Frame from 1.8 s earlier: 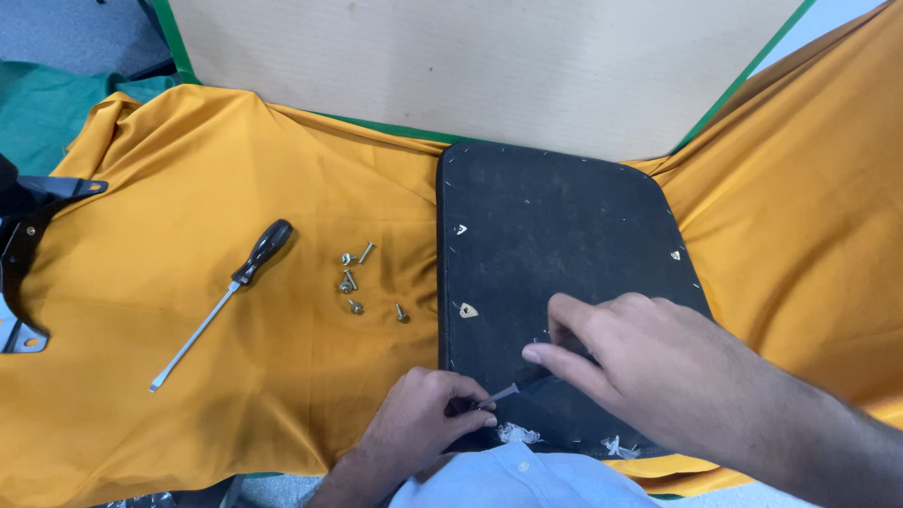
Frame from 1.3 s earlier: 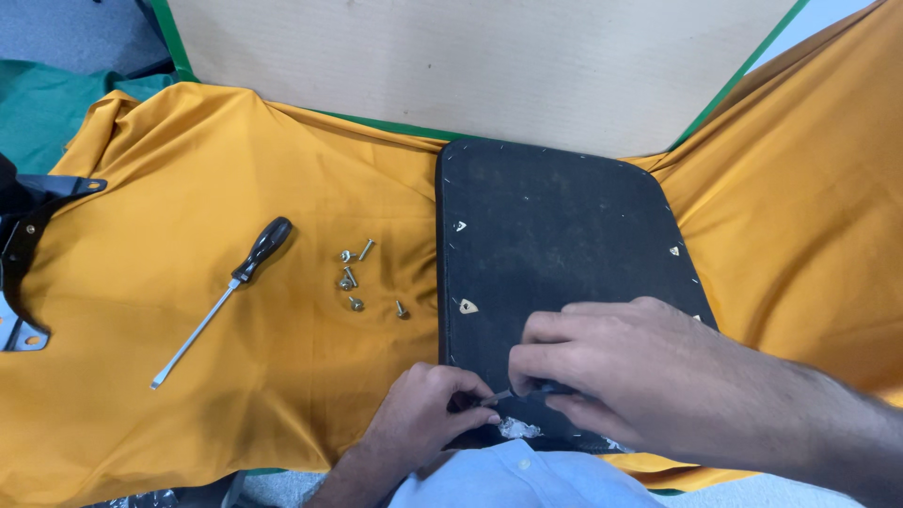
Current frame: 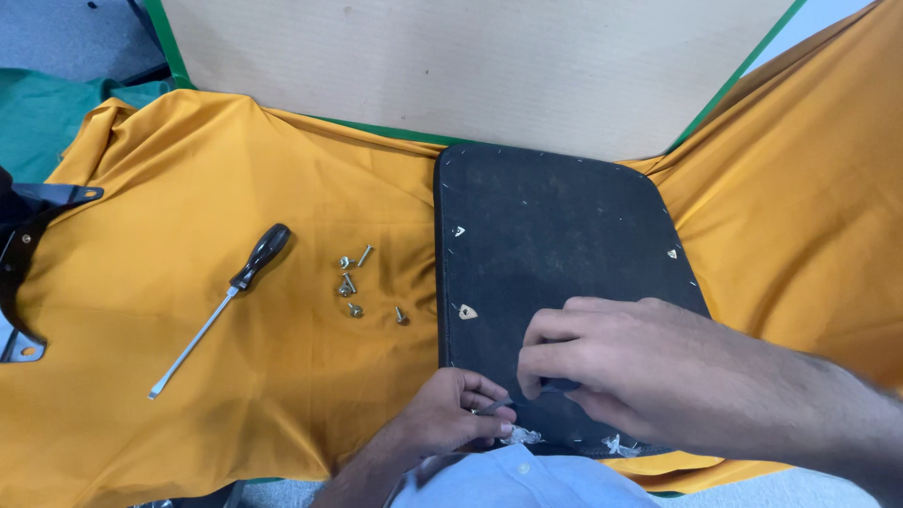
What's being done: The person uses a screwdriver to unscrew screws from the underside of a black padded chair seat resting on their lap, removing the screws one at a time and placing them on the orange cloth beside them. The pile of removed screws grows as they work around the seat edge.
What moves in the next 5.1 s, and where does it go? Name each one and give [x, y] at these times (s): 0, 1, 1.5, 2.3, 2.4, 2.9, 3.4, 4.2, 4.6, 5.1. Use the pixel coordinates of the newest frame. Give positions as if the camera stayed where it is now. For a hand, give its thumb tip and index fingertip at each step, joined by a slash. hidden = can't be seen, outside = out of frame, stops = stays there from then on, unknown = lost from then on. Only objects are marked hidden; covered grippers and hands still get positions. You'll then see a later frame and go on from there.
black-handled screwdriver: [539, 387] [603, 359] [620, 366] [722, 385] [722, 386] [805, 407] [857, 426] [849, 434] [848, 430] [826, 426]
long metal screw: [477, 412] [392, 336] [358, 306] stops
left hand: [507, 427]/[505, 402] [406, 329]/[402, 313] [476, 334]/[463, 297] [599, 419]/[606, 361] [602, 420]/[605, 364] [674, 445]/[685, 401] [722, 442]/[717, 427] [710, 447]/[702, 432] [715, 450]/[707, 435] [704, 436]/[702, 428]
right hand: [546, 412]/[515, 394] [624, 380]/[614, 359] [645, 386]/[627, 365] [759, 403]/[729, 379] [761, 408]/[748, 391] [846, 422]/[831, 388] [886, 440]/[861, 395] [865, 448]/[877, 408] [862, 447]/[861, 402] [858, 448]/[858, 410]

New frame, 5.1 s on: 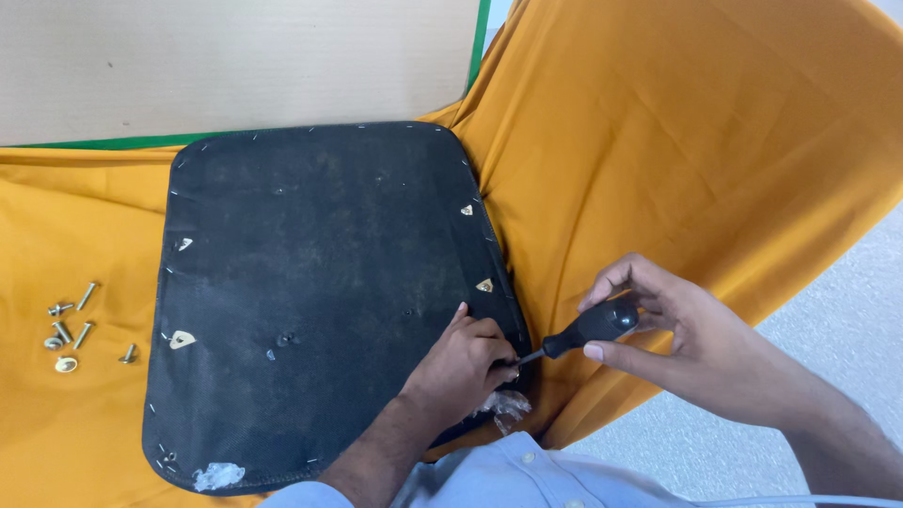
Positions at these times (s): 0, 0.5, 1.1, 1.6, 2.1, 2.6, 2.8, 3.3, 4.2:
black-handled screwdriver: [570, 337] [578, 334] [557, 372] [574, 325] [547, 368] [569, 328] [575, 329] [557, 319] [544, 335]
left hand: [513, 372]/[515, 363] [530, 377]/[529, 365] stops
right hand: [596, 352]/[599, 312] [589, 348]/[595, 310] [530, 392]/[554, 403] [549, 293]/[574, 316] [513, 398]/[540, 381] [534, 325]/[560, 333] [556, 288]/[564, 311] [529, 318]/[576, 302] [561, 330]/[552, 310]

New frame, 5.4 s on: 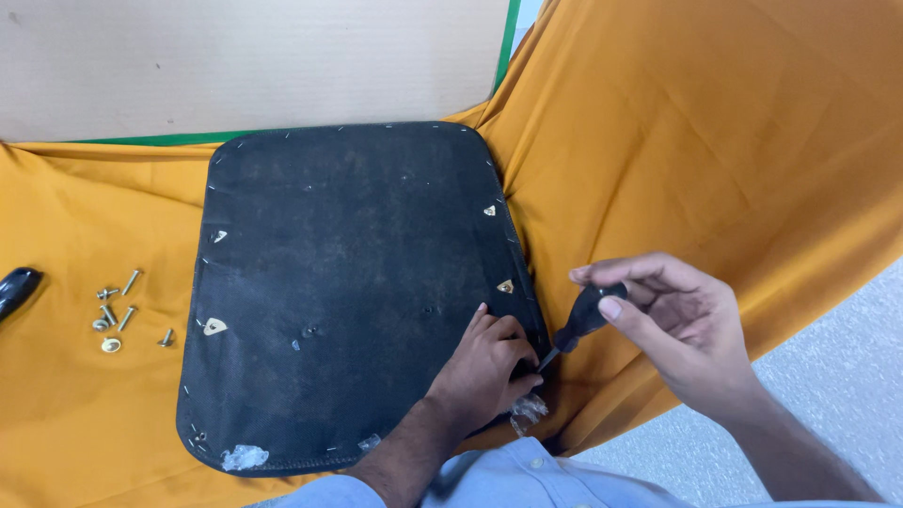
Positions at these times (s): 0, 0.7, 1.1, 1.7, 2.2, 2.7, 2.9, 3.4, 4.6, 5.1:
black-handled screwdriver: [576, 327] [574, 328] [570, 332] [577, 328] [578, 330] [586, 337] [594, 330] [592, 333] [581, 341] [573, 336]
right hand: [615, 313]/[604, 291] [595, 321]/[590, 298] [594, 333]/[597, 288] [614, 322]/[606, 307] [606, 317]/[607, 296] [585, 324]/[588, 290] [628, 322]/[618, 288] [640, 321]/[625, 303] [595, 321]/[618, 306] [603, 328]/[597, 310]

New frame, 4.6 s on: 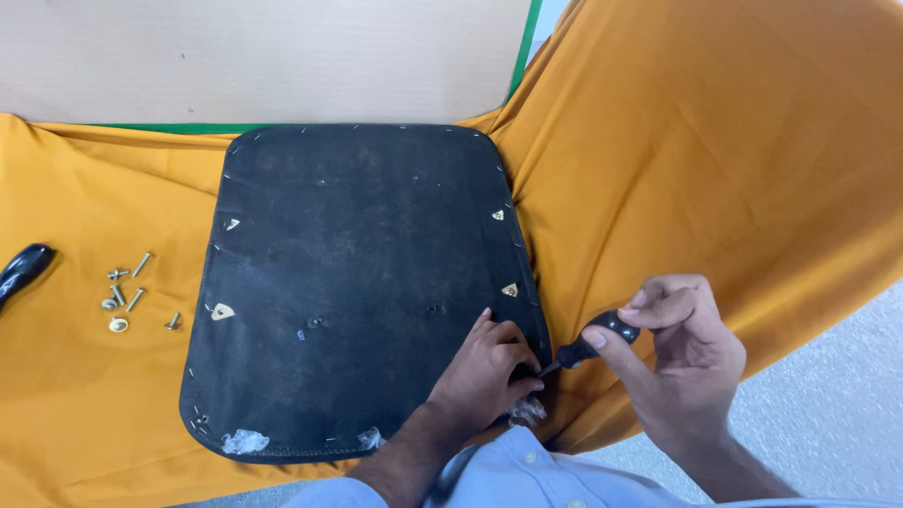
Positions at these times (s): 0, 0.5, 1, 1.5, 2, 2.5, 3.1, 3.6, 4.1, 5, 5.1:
black-handled screwdriver: [584, 347] [577, 342] [579, 343] [574, 345] [576, 334] [581, 328] [583, 329] [594, 334] stops
right hand: [599, 328]/[622, 314] [606, 335]/[601, 317] [615, 335]/[610, 316] [587, 333]/[594, 316] [607, 327]/[603, 299] [622, 320]/[623, 285] [623, 315]/[606, 292] [645, 317]/[649, 298] [625, 323]/[630, 293] [635, 324]/[639, 295] [639, 323]/[647, 294]

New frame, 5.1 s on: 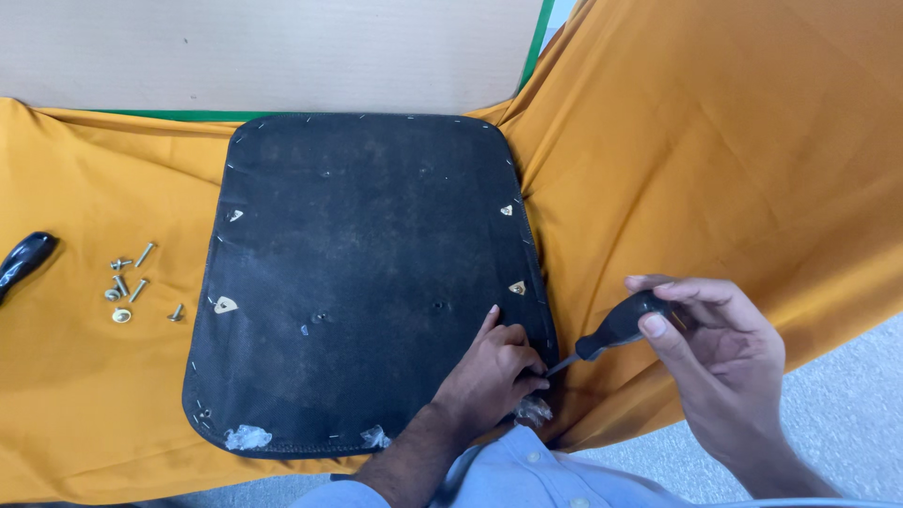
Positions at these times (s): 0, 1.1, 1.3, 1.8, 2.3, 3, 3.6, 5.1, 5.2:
right hand: [655, 325]/[664, 296] [628, 321]/[632, 284] [650, 319]/[656, 295] [640, 329]/[651, 297] [632, 338]/[633, 297] [642, 336]/[649, 305] [622, 325]/[639, 291] [623, 340]/[654, 335] [620, 368]/[602, 345]

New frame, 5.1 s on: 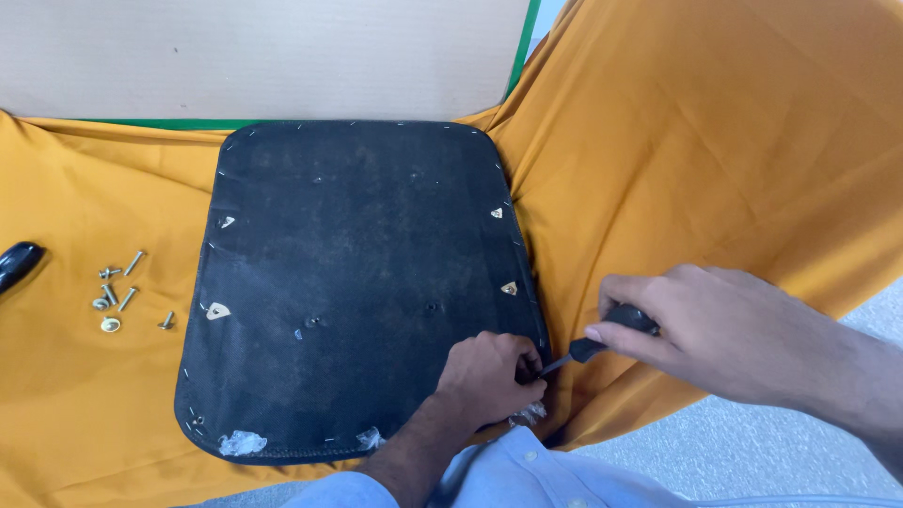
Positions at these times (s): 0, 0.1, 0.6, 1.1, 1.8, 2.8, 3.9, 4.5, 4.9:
right hand: [613, 341]/[643, 336] [610, 367]/[592, 346] [611, 363]/[592, 346] [621, 365]/[601, 349] [623, 360]/[599, 350] [604, 348]/[618, 313] [609, 358]/[602, 348] [616, 355]/[605, 341] [599, 364]/[596, 341]

